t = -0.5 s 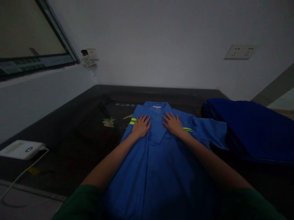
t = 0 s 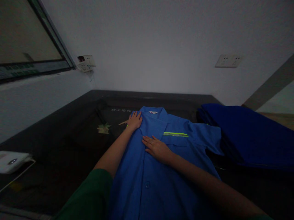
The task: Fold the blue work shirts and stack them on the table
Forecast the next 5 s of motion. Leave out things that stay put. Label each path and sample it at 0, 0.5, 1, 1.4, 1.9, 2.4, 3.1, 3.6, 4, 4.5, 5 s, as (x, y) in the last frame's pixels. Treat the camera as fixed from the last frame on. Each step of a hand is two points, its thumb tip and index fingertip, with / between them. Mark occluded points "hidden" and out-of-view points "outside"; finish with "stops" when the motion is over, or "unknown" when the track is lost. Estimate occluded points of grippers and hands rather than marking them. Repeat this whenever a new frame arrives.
light blue work shirt with reflective stripes: (156, 165) (156, 165) (156, 165) (158, 169) (158, 164) (155, 154) (159, 157) (164, 170) (172, 183) (156, 175) (145, 178)
left hand: (142, 117)/(141, 112) (141, 116)/(138, 110) (141, 116)/(138, 111) (137, 115)/(137, 111) (133, 115)/(131, 115) (130, 110)/(129, 110) (142, 113)/(140, 108) (208, 142)/(218, 134) (205, 129)/(207, 127) (145, 110)/(143, 105) (134, 116)/(138, 110)
right hand: (145, 150)/(141, 141) (148, 148)/(142, 142) (149, 145)/(143, 141) (163, 128)/(159, 122) (178, 119)/(179, 119) (173, 110)/(174, 109) (187, 128)/(186, 121) outside outside outside outside

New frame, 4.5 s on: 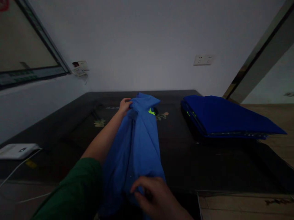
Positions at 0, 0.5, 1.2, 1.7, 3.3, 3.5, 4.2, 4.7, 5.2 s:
light blue work shirt with reflective stripes: (137, 142) (131, 147) (129, 143) (129, 149) (134, 153) (133, 146) (135, 139) (135, 139) (137, 143)
left hand: (133, 103)/(131, 99) (124, 109)/(128, 104) (124, 203)/(120, 209) (123, 214)/outside (154, 145)/(158, 135) (144, 130)/(148, 124) (157, 137)/(161, 127) (158, 138)/(162, 129) (143, 123)/(146, 116)
right hand: (139, 198)/(130, 196) (129, 189)/(121, 189) (149, 142)/(151, 144) (155, 153)/(162, 157) (161, 212)/(156, 206) (173, 188)/(172, 194) (151, 104)/(151, 104) (150, 102)/(150, 102) (148, 104)/(149, 104)

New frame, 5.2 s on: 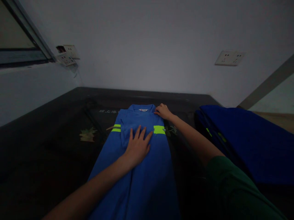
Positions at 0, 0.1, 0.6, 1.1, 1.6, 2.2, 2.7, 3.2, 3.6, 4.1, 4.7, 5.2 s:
light blue work shirt with reflective stripes: (138, 165) (138, 166) (137, 166) (136, 173) (135, 180) (135, 178) (134, 180) (132, 181) (132, 181) (135, 176) stops
left hand: (149, 146)/(153, 134) (150, 147)/(153, 135) (133, 145)/(136, 137) (127, 140)/(132, 137) (129, 147)/(135, 142) (131, 151)/(138, 148) (135, 156)/(138, 151) (145, 162)/(146, 145) (145, 165)/(146, 148) (143, 140)/(144, 138) (137, 152)/(138, 147) (128, 156)/(132, 155)
right hand: (154, 113)/(155, 112) (155, 112)/(155, 111) (155, 121)/(154, 117) (145, 142)/(139, 143) (145, 142)/(141, 141) (140, 137)/(138, 135) (140, 139)/(136, 133) (152, 120)/(154, 114) (153, 120)/(156, 114) (147, 130)/(144, 130) (143, 139)/(142, 138) (140, 141)/(141, 141)

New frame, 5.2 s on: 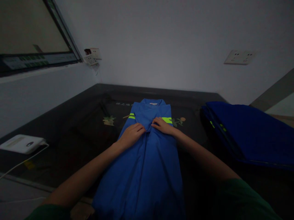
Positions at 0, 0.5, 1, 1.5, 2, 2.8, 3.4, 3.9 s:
left hand: (143, 133)/(145, 134) (149, 142)/(151, 135) (148, 143)/(152, 137) (148, 144)/(153, 136) (147, 145)/(153, 136) (146, 144)/(153, 135) (131, 153)/(137, 147) unknown
right hand: (151, 126)/(152, 126) (152, 124)/(151, 121) (153, 135)/(149, 129) (152, 125)/(147, 121) (140, 117)/(138, 112) (135, 118)/(134, 112) outside outside

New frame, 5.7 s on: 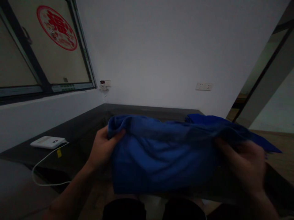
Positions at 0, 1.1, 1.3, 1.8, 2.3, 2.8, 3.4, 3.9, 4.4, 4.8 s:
light blue work shirt with reflective stripes: (163, 153) (150, 150) (150, 149) (150, 146) stops
left hand: (126, 131)/(125, 130) (134, 126)/(133, 125) (134, 127)/(132, 122) (146, 130)/(147, 125) (146, 131)/(146, 127) (145, 155)/(149, 147) (122, 160)/(121, 152) (124, 164)/(125, 158) (145, 158)/(147, 150) (151, 166)/(151, 153)

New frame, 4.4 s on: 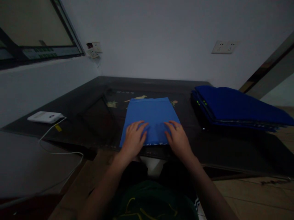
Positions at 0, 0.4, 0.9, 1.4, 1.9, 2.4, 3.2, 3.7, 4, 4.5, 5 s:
light blue work shirt with reflective stripes: (152, 120) (152, 120) (152, 120) (152, 124) (153, 122) (200, 94) (234, 106) (233, 107) (232, 108) (225, 105) (225, 105)
left hand: (145, 132)/(148, 125) (152, 139)/(152, 128) (134, 126)/(136, 123) (135, 109)/(133, 109) (137, 106)/(136, 100) (182, 76)/(181, 69) (209, 93)/(200, 85) (210, 94)/(207, 87) (209, 93)/(205, 88) (246, 114)/(249, 108) (196, 91)/(192, 85)
right hand: (167, 131)/(164, 124) (163, 139)/(163, 127) (174, 136)/(173, 128) (176, 124)/(177, 117) (178, 121)/(175, 110) (239, 90)/(232, 77) (279, 107)/(269, 103) (279, 109)/(269, 108) (278, 111)/(267, 109) (247, 107)/(244, 105) (248, 107)/(246, 106)

